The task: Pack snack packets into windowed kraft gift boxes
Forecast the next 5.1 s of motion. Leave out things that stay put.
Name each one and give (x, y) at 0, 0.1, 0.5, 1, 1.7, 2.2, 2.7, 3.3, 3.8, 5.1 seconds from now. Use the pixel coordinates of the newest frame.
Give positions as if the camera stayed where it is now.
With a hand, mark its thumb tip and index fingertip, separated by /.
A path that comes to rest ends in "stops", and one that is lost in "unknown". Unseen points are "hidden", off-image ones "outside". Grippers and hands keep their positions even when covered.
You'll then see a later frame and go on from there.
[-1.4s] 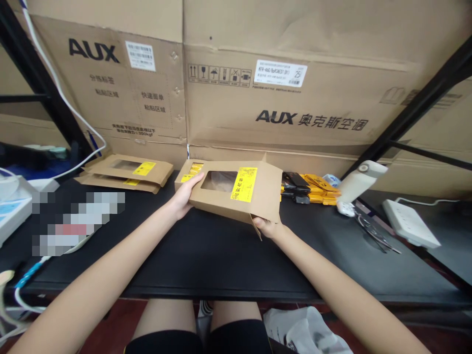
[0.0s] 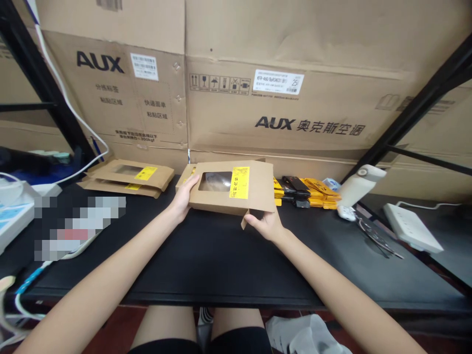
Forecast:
windowed kraft gift box with yellow label: (229, 187) (229, 188) (233, 193) (233, 193) (226, 184) (226, 177) (230, 179) (232, 178) (230, 177) (222, 188)
left hand: (200, 175)/(204, 173) (201, 176)/(204, 174) (204, 178)/(207, 178) (205, 180)/(207, 183) (200, 177)/(206, 178) (194, 171)/(198, 170) (198, 174)/(201, 167) (207, 183)/(198, 163) (204, 177)/(200, 166) (193, 188)/(187, 172)

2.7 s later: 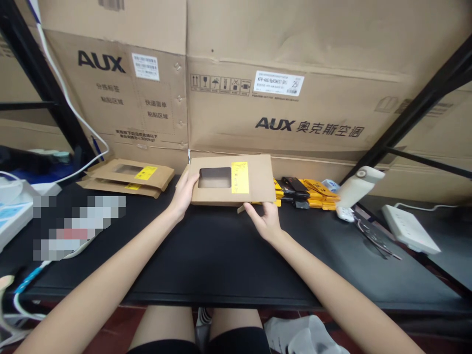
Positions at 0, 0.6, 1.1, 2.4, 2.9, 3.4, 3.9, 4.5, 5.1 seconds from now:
windowed kraft gift box with yellow label: (231, 179) (232, 178) (231, 177) (222, 188) (224, 186) (231, 178) stops
left hand: (199, 174)/(202, 167) (208, 183)/(199, 163) (204, 177)/(201, 166) (194, 188)/(188, 172) (196, 187)/(189, 169) (204, 183)/(196, 168) (213, 185)/(196, 168) stops
right hand: (245, 204)/(246, 202) (250, 201)/(245, 198) (246, 202)/(242, 202) (241, 211)/(238, 207) (242, 211)/(238, 204) (248, 201)/(244, 196) stops

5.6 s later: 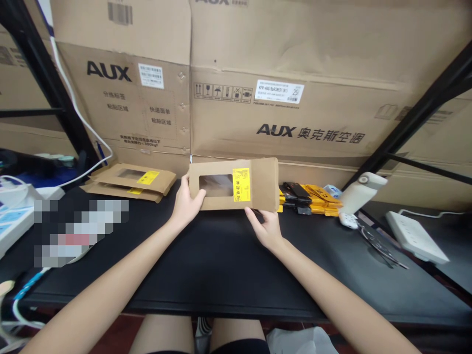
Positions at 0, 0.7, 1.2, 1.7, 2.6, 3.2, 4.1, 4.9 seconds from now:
windowed kraft gift box with yellow label: (233, 185) (227, 180) (215, 172) (225, 184) (227, 186) (228, 190) stops
yellow snack packet: hidden hidden (268, 187) (271, 188) (279, 186) (276, 192) (282, 193) (272, 188)
left hand: (202, 190)/(196, 175) (191, 175)/(193, 178) (179, 173)/(183, 177) (193, 176)/(195, 180) (197, 177)/(197, 180) (199, 178)/(199, 181) stops
right hand: (247, 211)/(243, 205) (253, 206)/(249, 202) (260, 203)/(257, 202) (251, 208)/(251, 198) (281, 189)/(283, 181) (278, 189)/(286, 181) (299, 184)/(293, 187) (264, 195)/(265, 186)

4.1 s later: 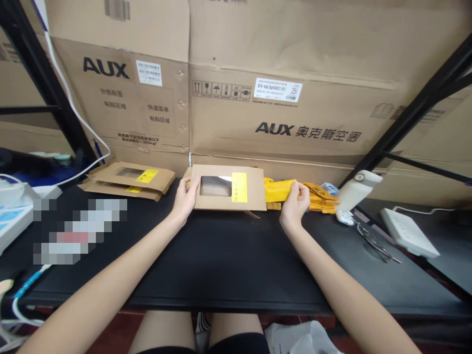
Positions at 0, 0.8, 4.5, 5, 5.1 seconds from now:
windowed kraft gift box with yellow label: (227, 188) (230, 189) (249, 222) (249, 221) (248, 218)
yellow snack packet: (280, 191) (271, 186) hidden hidden hidden
left hand: (197, 177)/(197, 180) (199, 178)/(198, 183) (225, 199)/(224, 190) (225, 198)/(226, 187) (224, 196)/(224, 185)
right hand: (297, 182)/(291, 185) (263, 193)/(264, 184) (238, 220)/(229, 212) unknown

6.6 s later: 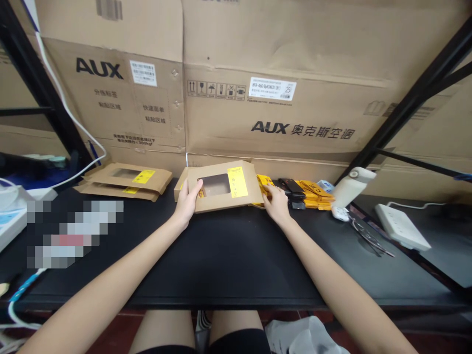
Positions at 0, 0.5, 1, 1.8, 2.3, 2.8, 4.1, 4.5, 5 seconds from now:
yellow snack packet: (265, 183) (265, 184) (266, 184) (274, 184) (277, 178) (270, 177) (260, 183) (271, 179) (272, 184)
right hand: (263, 195)/(262, 186) (264, 195)/(262, 188) (267, 193)/(262, 190) (277, 185)/(281, 187) (294, 184)/(291, 181) (271, 183)/(275, 179) (263, 187)/(264, 181) (274, 183)/(276, 180) (268, 185)/(267, 182)

